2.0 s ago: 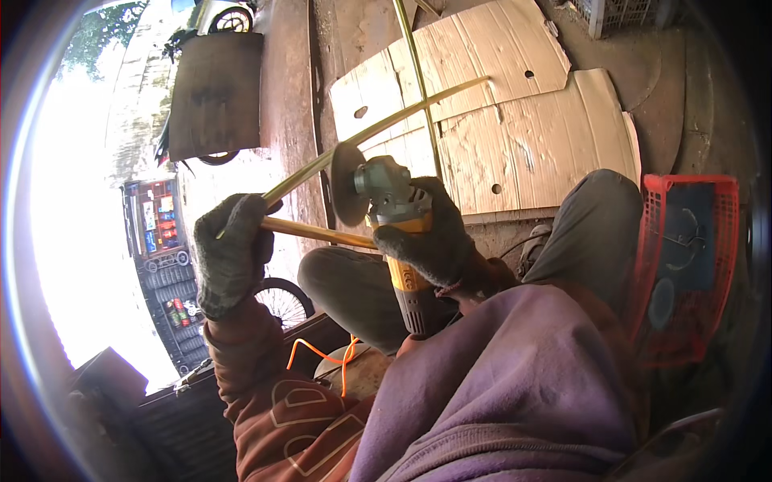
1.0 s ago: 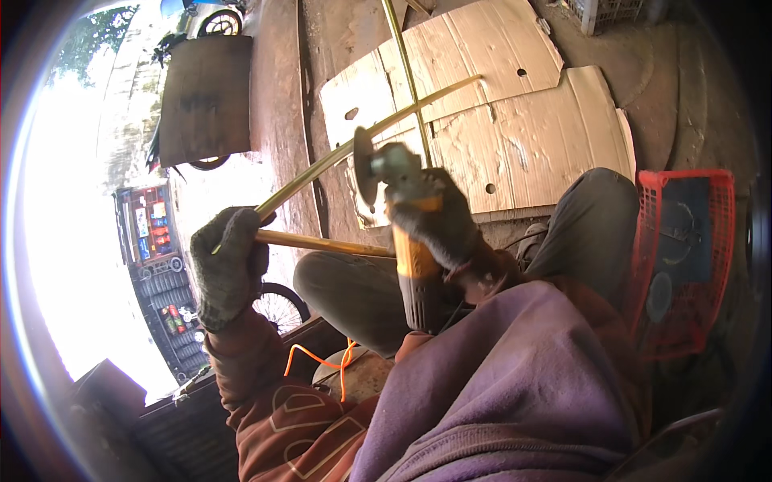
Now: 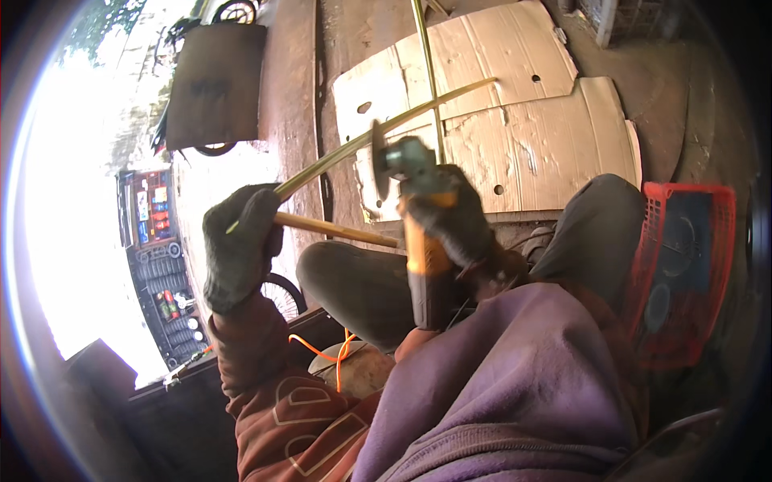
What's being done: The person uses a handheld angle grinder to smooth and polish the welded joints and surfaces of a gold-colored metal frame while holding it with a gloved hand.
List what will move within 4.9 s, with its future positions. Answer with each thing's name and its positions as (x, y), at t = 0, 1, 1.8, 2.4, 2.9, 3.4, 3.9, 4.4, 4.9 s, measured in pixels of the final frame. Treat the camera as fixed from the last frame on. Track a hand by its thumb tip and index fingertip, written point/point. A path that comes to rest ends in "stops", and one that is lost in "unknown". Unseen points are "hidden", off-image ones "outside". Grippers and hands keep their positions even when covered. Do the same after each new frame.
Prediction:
yellow angle grinder: (425, 214) (429, 216) (404, 228) (432, 207) (446, 198) (466, 182) (479, 222) (444, 257) (402, 193)
gold metal tube frame: (350, 147) (335, 161) (346, 141) (351, 135) (359, 130) (373, 136) (314, 129) (407, 77) (406, 134)
left hand: (271, 193)/(283, 200) (282, 186)/(294, 194) (272, 173)/(285, 179) (257, 174)/(273, 183) (260, 173)/(278, 184) (285, 174)/(300, 181) (243, 161)/(249, 138) (229, 90)/(259, 104) (239, 126)/(266, 135)
right hand: (411, 203)/(417, 183) (412, 209)/(423, 177) (389, 235)/(403, 191) (420, 186)/(423, 170) (438, 166)/(434, 165) (465, 148)/(458, 146) (475, 213)/(479, 150) (428, 275)/(437, 210) (381, 199)/(399, 154)

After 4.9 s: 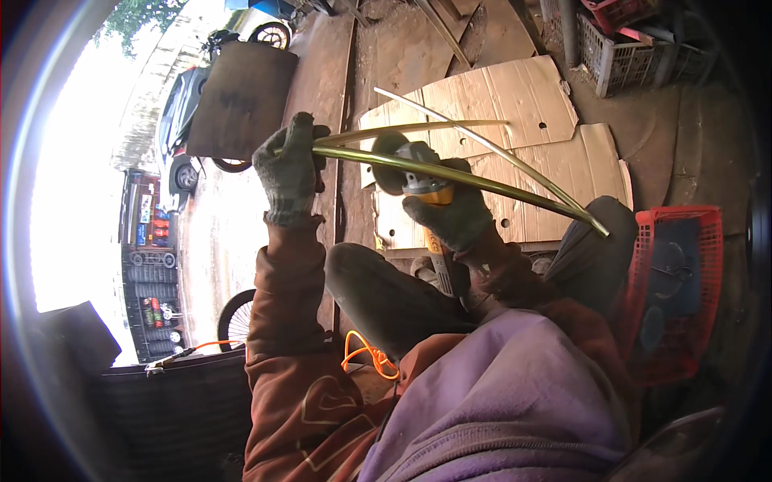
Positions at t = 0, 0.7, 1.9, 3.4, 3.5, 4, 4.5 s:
yellow angle grinder: (429, 199) (446, 193) (435, 197) (516, 235) (550, 230) (640, 298) (528, 221)
gold metal tube frame: (440, 147) (420, 176) (417, 198) (401, 114) (431, 100) (487, 195) (439, 173)
left hand: (304, 114)/(321, 130) (294, 122)/(311, 138) (296, 146)/(315, 161) (396, 171)/(400, 187) (408, 150)/(410, 168) (443, 119)/(443, 115) (368, 96)/(349, 110)
right hand: (412, 201)/(430, 167) (425, 183)/(430, 162) (421, 194)/(428, 177) (505, 243)/(532, 196) (552, 226)/(577, 182) (628, 299)/(677, 243) (527, 234)/(526, 178)

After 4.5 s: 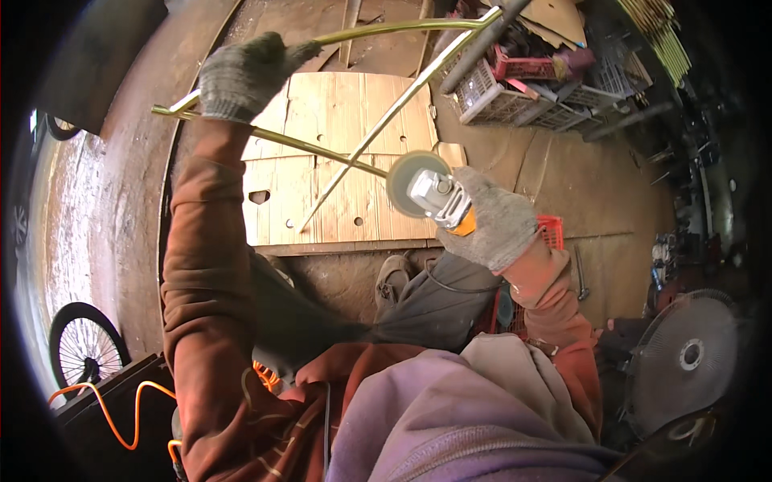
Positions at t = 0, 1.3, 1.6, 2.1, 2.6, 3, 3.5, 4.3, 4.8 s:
yellow angle grinder: (454, 212) (397, 156) (395, 145) (406, 134) (419, 175) (349, 205) (388, 156) (322, 185) (334, 156)
gold metal tube frame: (353, 157) (323, 146) (323, 144) (323, 148) (305, 157) (284, 154) (281, 171) (299, 110) (290, 165)
left hand: (312, 51)/(273, 60) (246, 57)/(227, 69) (252, 55)/(228, 70) (252, 56)/(228, 71) (263, 21)/(249, 35) (209, 20)/(220, 32) (202, 23)/(217, 31) (225, 23)/(233, 46) (222, 23)/(231, 45)
right hand: (448, 224)/(460, 175) (393, 168)/(405, 119) (391, 156)/(407, 106) (400, 140)/(418, 90) (408, 198)/(422, 121) (363, 220)/(347, 168) (392, 173)/(387, 113) (332, 198)/(315, 141) (340, 174)/(336, 113)

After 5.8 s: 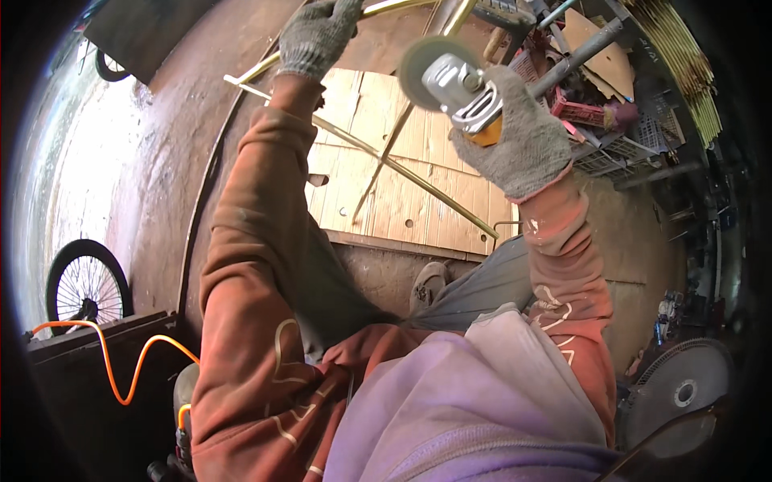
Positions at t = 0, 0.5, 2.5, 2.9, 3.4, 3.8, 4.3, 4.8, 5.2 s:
yellow angle grinder: (475, 113) (407, 197) (463, 145) (465, 203) (526, 200) (489, 210) (451, 183) (446, 188) (440, 193)
gold metal tube frame: (386, 153) (389, 138) (369, 153) (352, 164) (405, 186) (435, 172) (406, 158) (411, 132) (418, 129)
left hand: outside/(354, 25) outside/(351, 28) (336, 11)/(344, 29) (311, 1)/(332, 18) outside outside/(472, 4) outside outside outside
right hand: (466, 130)/(487, 75) (415, 215)/(415, 165) (447, 169)/(470, 109) (449, 213)/(478, 164) (509, 200)/(545, 171) (480, 220)/(501, 176) (452, 193)/(457, 153) (448, 197)/(453, 155) (448, 195)/(449, 161)

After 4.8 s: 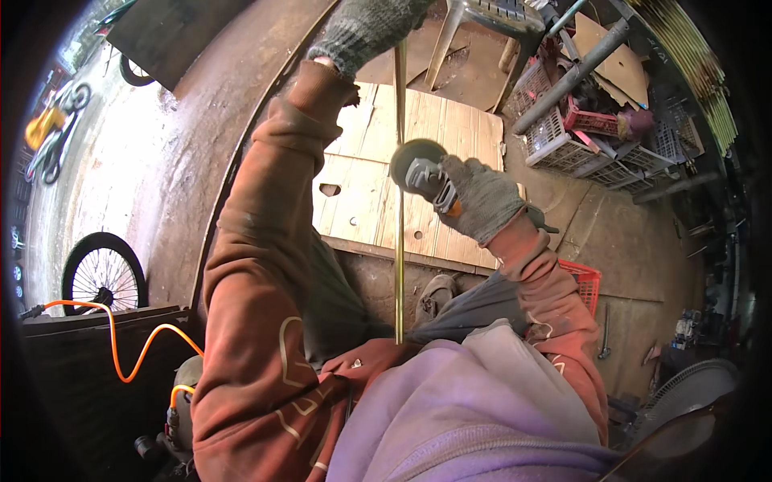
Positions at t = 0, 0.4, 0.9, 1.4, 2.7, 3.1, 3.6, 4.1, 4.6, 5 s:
yellow angle grinder: (444, 195) (438, 200) (436, 195) (436, 195) (463, 155) (461, 184) (457, 184) (456, 178) (462, 175) (484, 195)
gold metal tube frame: (401, 139) (409, 136) (403, 132) (407, 131) (416, 165) (436, 119) (450, 136) (446, 122) (430, 111) (391, 145)
left hand: outside outside/(443, 1) outside outside (463, 5)/(463, 14) (490, 20)/(489, 27) (549, 8)/(522, 30) (538, 2)/(518, 23) outside/(499, 22) outside
right hand: (447, 205)/(451, 162) (446, 202)/(447, 168) (442, 199)/(445, 161) (442, 204)/(444, 164) (459, 173)/(473, 124) (463, 198)/(471, 153) (459, 196)/(465, 153) (457, 192)/(467, 149) (463, 184)/(473, 143) (485, 202)/(502, 157)

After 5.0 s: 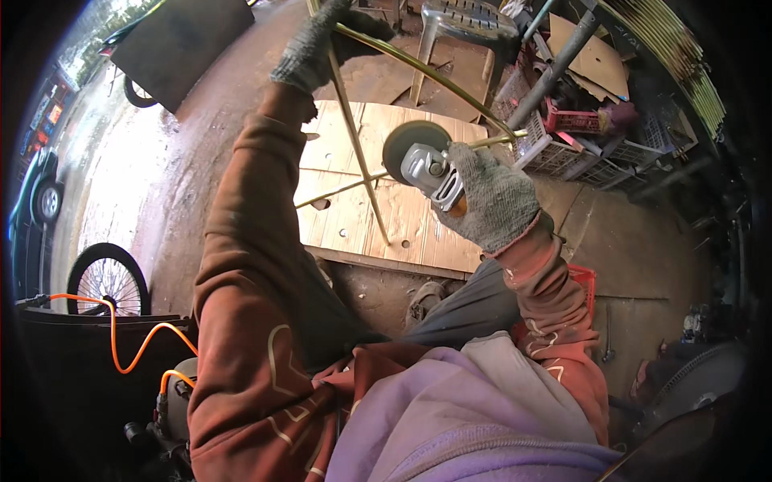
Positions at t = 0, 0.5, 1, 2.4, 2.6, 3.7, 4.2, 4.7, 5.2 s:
yellow angle grinder: (445, 189) (413, 197) (412, 198) (480, 228) (476, 227) (480, 234) (482, 232) (468, 236) (369, 225)
gold metal tube frame: (359, 151) (365, 134) (369, 138) (372, 157) (363, 143) (352, 161) (393, 139) (368, 143) (314, 170)
left hand: outside/(375, 18) outside/(399, 10) outside/(408, 14) (382, 151)/(365, 151) (375, 142)/(358, 143) (274, 34)/(254, 37) (380, 15)/(366, 32) outside/(253, 29) (207, 108)/(208, 111)
right hand: (448, 197)/(457, 151) (417, 208)/(419, 169) (414, 212)/(418, 170) (511, 206)/(498, 203) (504, 203)/(491, 202) (516, 208)/(499, 203) (517, 208)/(502, 204) (480, 209)/(471, 211) (361, 214)/(370, 209)

